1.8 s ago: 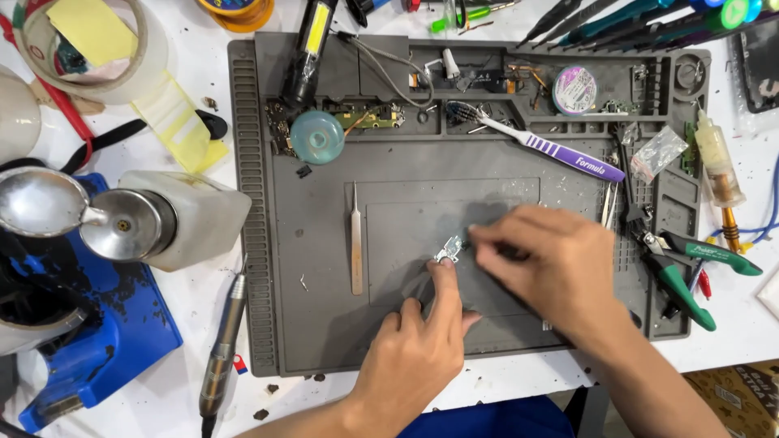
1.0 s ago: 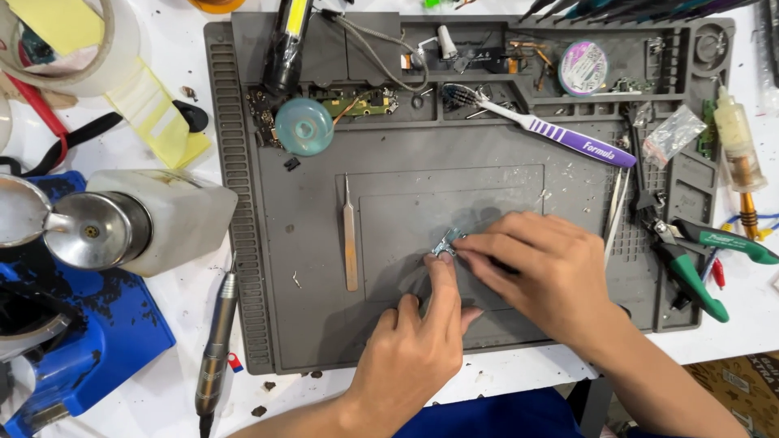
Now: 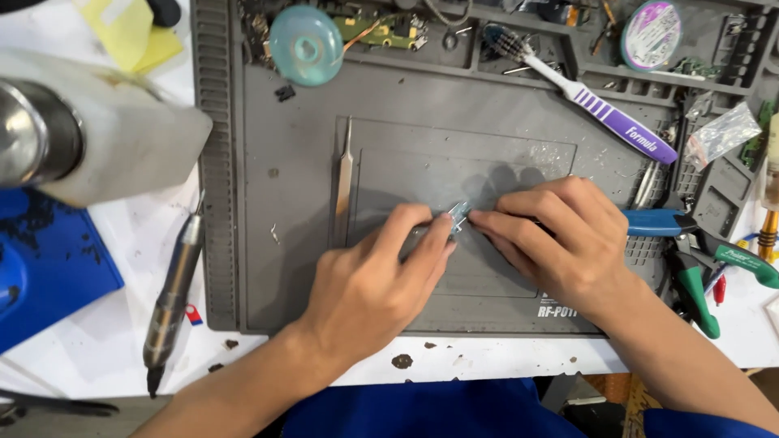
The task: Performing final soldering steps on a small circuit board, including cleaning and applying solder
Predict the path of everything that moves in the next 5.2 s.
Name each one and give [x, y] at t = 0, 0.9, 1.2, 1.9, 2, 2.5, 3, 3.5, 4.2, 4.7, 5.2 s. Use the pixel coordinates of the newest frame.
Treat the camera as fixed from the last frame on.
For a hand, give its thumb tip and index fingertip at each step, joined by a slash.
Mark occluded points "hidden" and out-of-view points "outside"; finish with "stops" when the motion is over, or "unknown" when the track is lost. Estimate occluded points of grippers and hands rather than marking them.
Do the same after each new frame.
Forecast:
small teal circuit board: [455, 219] [470, 214] [470, 213] [473, 217] stops
blue utility knife: [639, 223] [661, 234] [663, 235] [660, 231] [661, 232] [682, 235] [685, 238] [686, 238] [683, 235] [677, 237] [677, 238]
left hand: [446, 236]/[442, 222] [432, 212]/[448, 216] [436, 210]/[451, 216] [424, 205]/[453, 205] [427, 203]/[455, 206] [446, 215]/[459, 204] [454, 217]/[460, 202] [454, 219]/[460, 204] stops
right hand: [480, 215]/[483, 214] [494, 217]/[495, 215] [493, 215]/[494, 210] [493, 219]/[497, 210] [490, 213]/[499, 210] [501, 220]/[504, 211] [498, 226]/[506, 217] [502, 222]/[505, 213] [496, 227]/[505, 219] [492, 223]/[499, 215] [500, 208]/[502, 211]

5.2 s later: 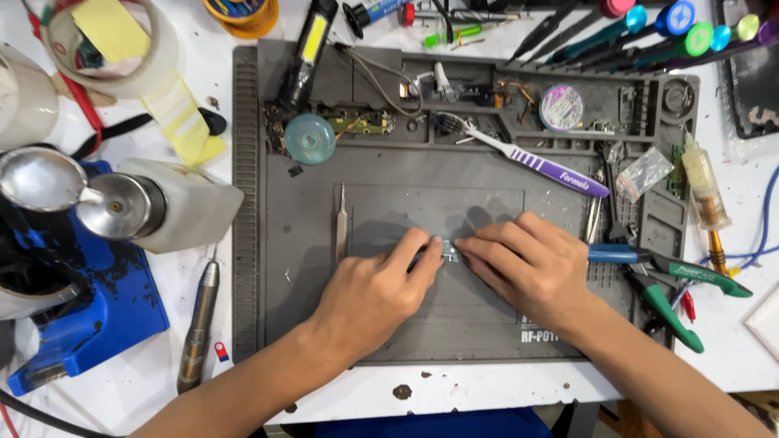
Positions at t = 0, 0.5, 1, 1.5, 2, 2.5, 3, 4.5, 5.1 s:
left hand: [430, 256]/[432, 246] [423, 253]/[428, 246] [420, 250]/[429, 245] [427, 256]/[430, 248] [429, 257]/[432, 245] [427, 257]/[432, 245] [427, 256]/[435, 246] [424, 255]/[431, 247] [408, 248]/[430, 246]

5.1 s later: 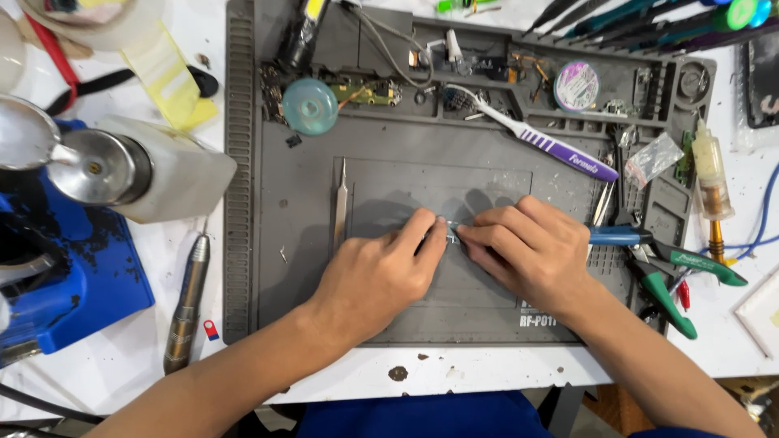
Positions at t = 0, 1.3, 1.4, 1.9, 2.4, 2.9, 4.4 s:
blue utility knife: [602, 235] [602, 231] [605, 233] [615, 234] [739, 282] [715, 294] [680, 243]
left hand: [412, 229]/[435, 227] [428, 226]/[433, 231] [422, 224]/[434, 232] [423, 233]/[435, 224] [497, 262]/[483, 248] [748, 390]/outside [458, 328]/[465, 309]
right hand: [467, 233]/[468, 233] [469, 233]/[467, 236] [469, 231]/[469, 234] [588, 210]/[590, 200] outside outside [699, 240]/[763, 167]

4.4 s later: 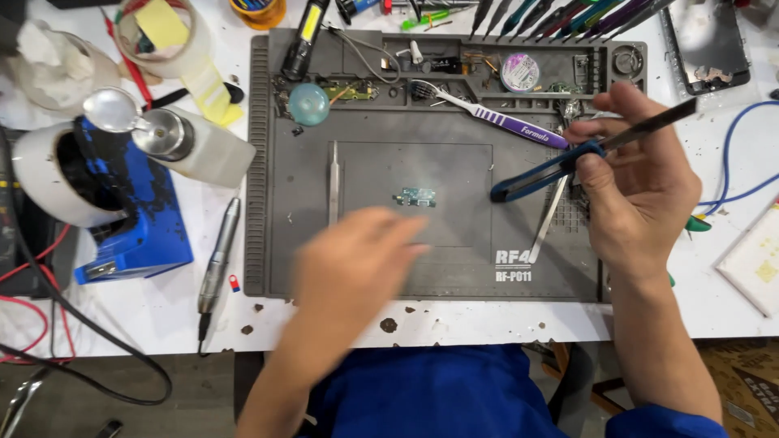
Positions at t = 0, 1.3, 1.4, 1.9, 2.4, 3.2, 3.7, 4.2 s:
blue utility knife: [575, 159] [614, 164] [584, 173] [480, 206] [506, 194] [579, 211] [509, 201] [510, 204]
left hand: [416, 253]/[416, 231] [384, 244]/[372, 233] [404, 208]/[392, 202] [426, 198]/[400, 185] [410, 170]/[390, 170] unknown
right hand: [584, 152]/[618, 90] [591, 166]/[585, 122] [589, 179]/[575, 137] [480, 213]/[460, 179] [482, 199]/[457, 183] [471, 185]/[463, 184] stops

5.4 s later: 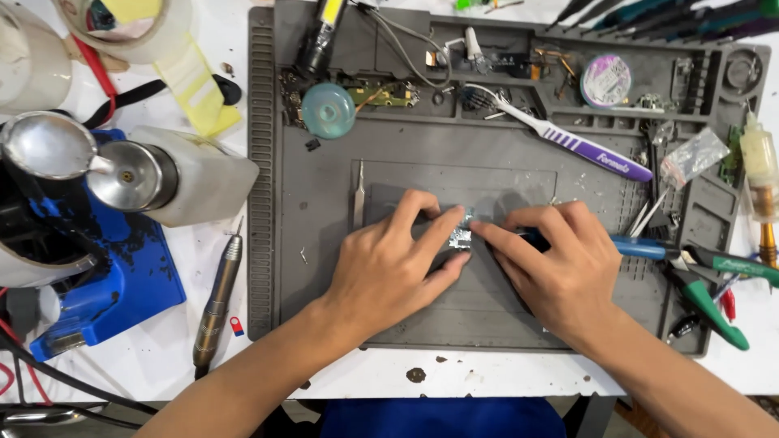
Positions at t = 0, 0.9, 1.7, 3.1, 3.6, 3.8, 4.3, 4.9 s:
right hand: [500, 230]/[484, 235] [501, 240]/[481, 237] [482, 239]/[472, 227] stops

